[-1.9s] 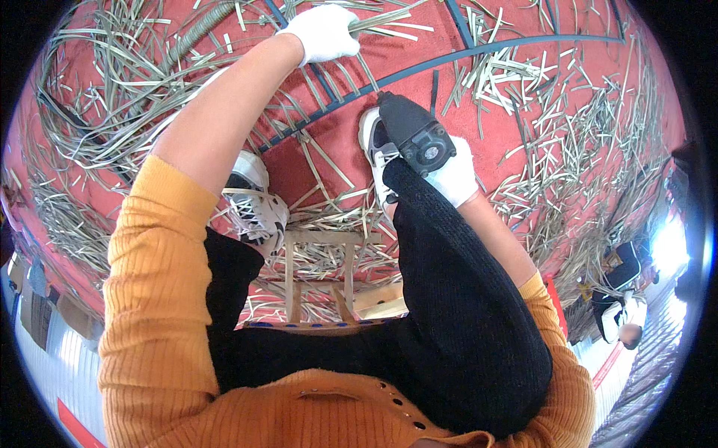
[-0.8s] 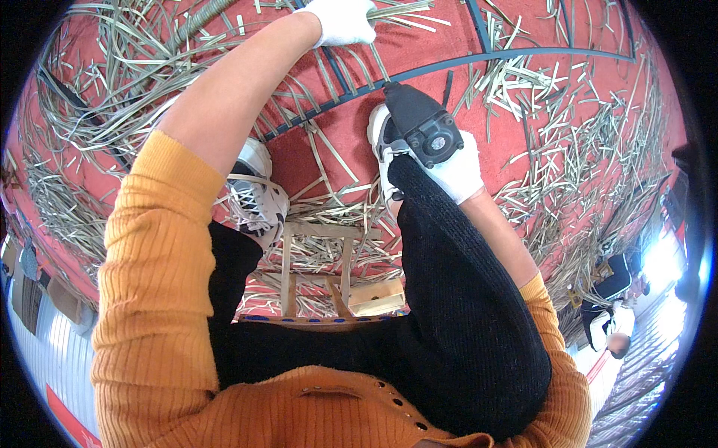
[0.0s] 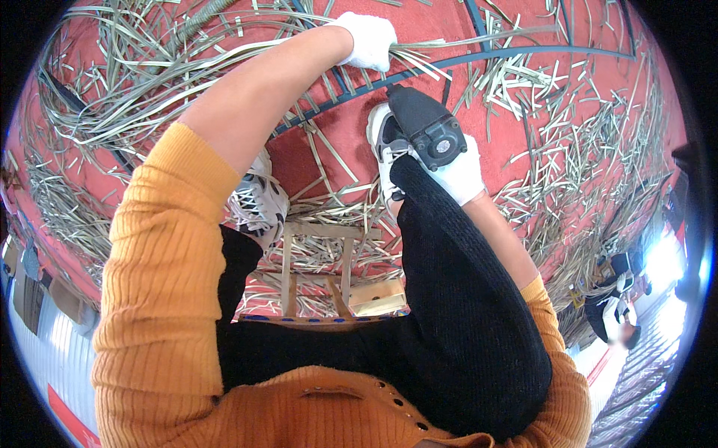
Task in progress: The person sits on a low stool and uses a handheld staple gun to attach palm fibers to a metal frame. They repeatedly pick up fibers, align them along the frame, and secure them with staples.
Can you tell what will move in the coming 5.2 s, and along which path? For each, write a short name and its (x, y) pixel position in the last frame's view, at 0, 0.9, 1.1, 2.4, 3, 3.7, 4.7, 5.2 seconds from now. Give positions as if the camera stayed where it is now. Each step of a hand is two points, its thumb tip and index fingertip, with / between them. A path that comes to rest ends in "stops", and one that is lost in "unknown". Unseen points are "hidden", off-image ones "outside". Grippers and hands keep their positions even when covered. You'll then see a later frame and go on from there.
black staple gun: (426, 127) (421, 121) (417, 122) (436, 124) (438, 122) (442, 115) (449, 120) (451, 118)
bundle of long palm fiber strips: (185, 81) (181, 85) (165, 87) (191, 64) (192, 67) (173, 75) (195, 61) (197, 61)
left hand: (380, 63)/(381, 52) (385, 66)/(382, 54) (394, 29)/(383, 22) (392, 59)/(392, 48) (392, 61)/(392, 51) (390, 40)/(383, 33) (404, 57)/(403, 48) (408, 55)/(406, 47)
right hand: (413, 151)/(421, 134) (406, 146)/(417, 129) (408, 143)/(417, 134) (421, 146)/(429, 132) (421, 143)/(431, 134) (421, 137)/(430, 126) (431, 142)/(439, 133) (434, 143)/(440, 132)

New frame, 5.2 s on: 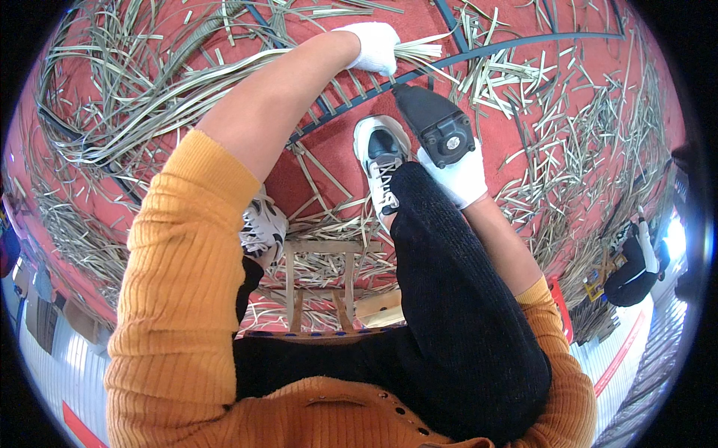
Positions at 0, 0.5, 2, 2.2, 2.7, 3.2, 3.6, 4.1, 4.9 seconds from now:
black staple gun: (435, 125) (433, 116) (447, 121) (446, 120) (447, 117) (462, 124) (443, 115) (483, 120) (437, 114)
bundle of long palm fiber strips: (185, 94) (180, 98) (185, 88) (184, 90) (176, 94) (170, 108) (192, 127) (228, 140) (217, 162)
left hand: (388, 66)/(386, 58) (394, 61)/(385, 53) (394, 54)/(389, 45) (394, 54)/(389, 45) (407, 37)/(395, 33) (410, 13)/(401, 14) (387, 7)/(405, 24) (419, 53)/(426, 68) (349, 103)/(342, 101)
right hand: (420, 153)/(426, 141) (415, 139)/(425, 133) (430, 142)/(439, 136) (429, 140)/(438, 133) (431, 138)/(439, 131) (441, 144)/(448, 138) (439, 140)/(466, 116) (450, 101)/(433, 99) (431, 140)/(470, 116)

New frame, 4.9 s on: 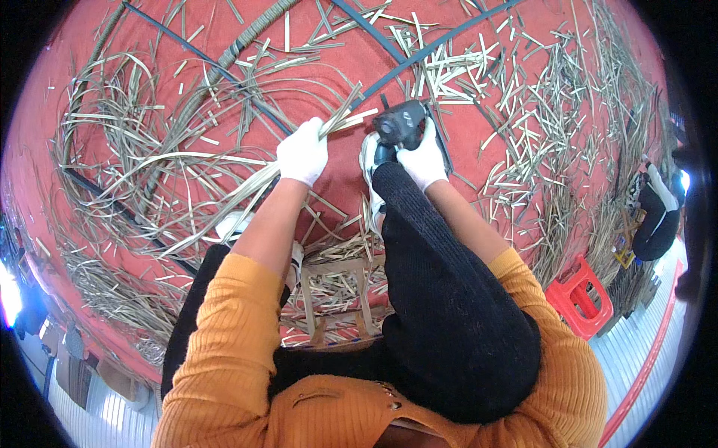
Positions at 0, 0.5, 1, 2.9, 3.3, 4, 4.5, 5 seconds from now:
black staple gun: (403, 124) (443, 142) (443, 120) (429, 118) stops
bundle of long palm fiber strips: (224, 202) (205, 189) (213, 133) stops
left hand: (322, 134)/(317, 134) (335, 97)/(325, 101) (374, 72)/(368, 66) (374, 74)/(369, 71) stops
right hand: (402, 148)/(432, 117) (437, 160)/(436, 159) (433, 140)/(434, 133) (418, 140)/(422, 134) stops

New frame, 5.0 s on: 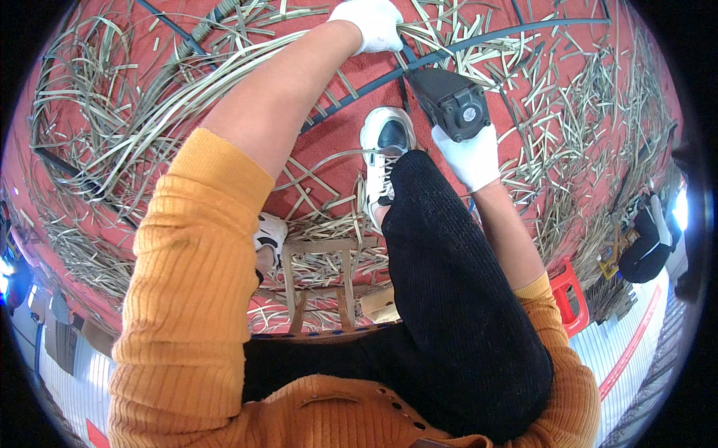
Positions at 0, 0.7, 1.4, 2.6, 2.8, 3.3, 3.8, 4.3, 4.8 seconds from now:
black staple gun: (450, 103) (448, 102) (450, 118) (437, 113) stops
left hand: (396, 44)/(386, 37) (403, 44)/(393, 30) (391, 51)/(391, 38) (385, 56)/(375, 46) (386, 56)/(376, 45) (385, 55)/(375, 46) (381, 60)/(372, 48) stops
right hand: (432, 127)/(439, 120) (430, 126)/(438, 118) (432, 143)/(437, 132) (418, 139)/(427, 131) stops

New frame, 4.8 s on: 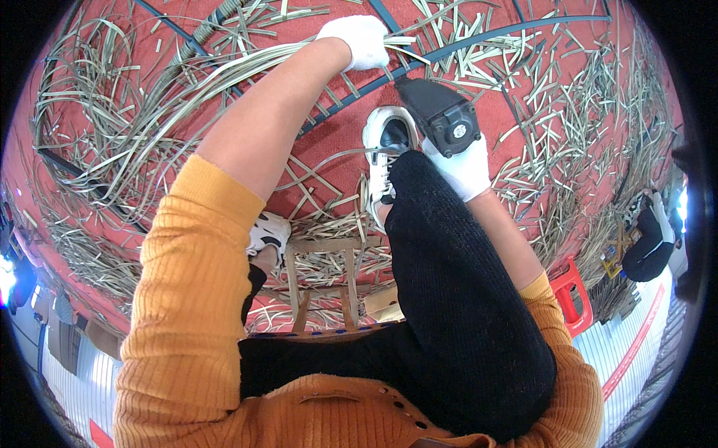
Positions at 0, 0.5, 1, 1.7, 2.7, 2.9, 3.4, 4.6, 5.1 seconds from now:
black staple gun: (441, 115) (444, 114) (439, 112) (440, 112) (460, 139) (454, 128) (442, 111) (430, 121) (422, 121)
bundle of long palm fiber strips: (196, 90) (199, 88) (198, 87) (197, 88) (205, 161) (180, 162) (159, 124) (182, 73) (177, 80)
left hand: (383, 59)/(372, 48) (388, 57)/(376, 47) (389, 56)/(378, 45) (386, 63)/(377, 48) (373, 161)/(366, 159) (344, 78)/(339, 78) (259, 36)/(258, 41) (371, 64)/(368, 56) (372, 65)/(370, 56)
right hand: (419, 141)/(429, 132) (422, 138)/(430, 130) (419, 137)/(427, 127) (421, 137)/(429, 128) (442, 162)/(446, 153) (434, 149)/(441, 141) (421, 133)/(429, 124) (412, 145)/(425, 137) (412, 144)/(419, 134)

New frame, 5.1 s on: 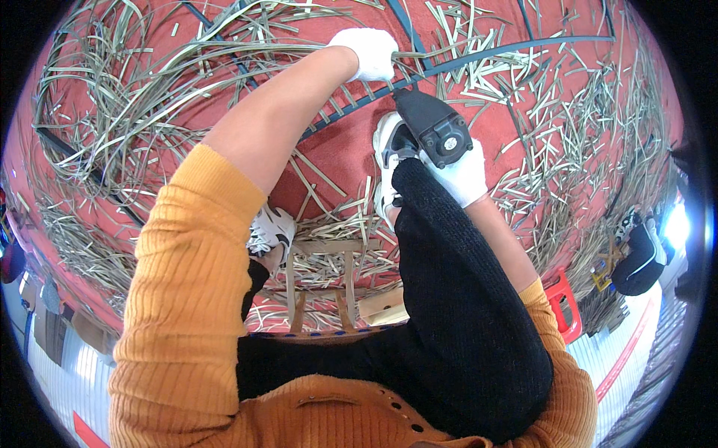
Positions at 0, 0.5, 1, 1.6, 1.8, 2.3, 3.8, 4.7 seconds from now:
black staple gun: (434, 128) (432, 127) (436, 122) (497, 151) (485, 154) (496, 162) (436, 140) (435, 132)
bundle of long palm fiber strips: (191, 67) (193, 69) (192, 65) (153, 135) (135, 177) (171, 189) (228, 172) (230, 170)
dark blue metal frame: (430, 72) (430, 72) (430, 72) (413, 73) (357, 104) (361, 112) stops
left hand: (387, 71)/(384, 62) (384, 70)/(382, 63) (392, 54)/(387, 45) (305, 129)/(302, 122) (267, 157)/(260, 143) (352, 116)/(358, 115) (394, 112)/(398, 123) (387, 113)/(396, 121)
right hand: (422, 150)/(428, 141) (417, 150)/(427, 140) (420, 147)/(433, 136) (480, 163)/(508, 155) (464, 163)/(499, 156) (447, 138)/(448, 125) (428, 164)/(435, 158) (432, 158)/(437, 149)

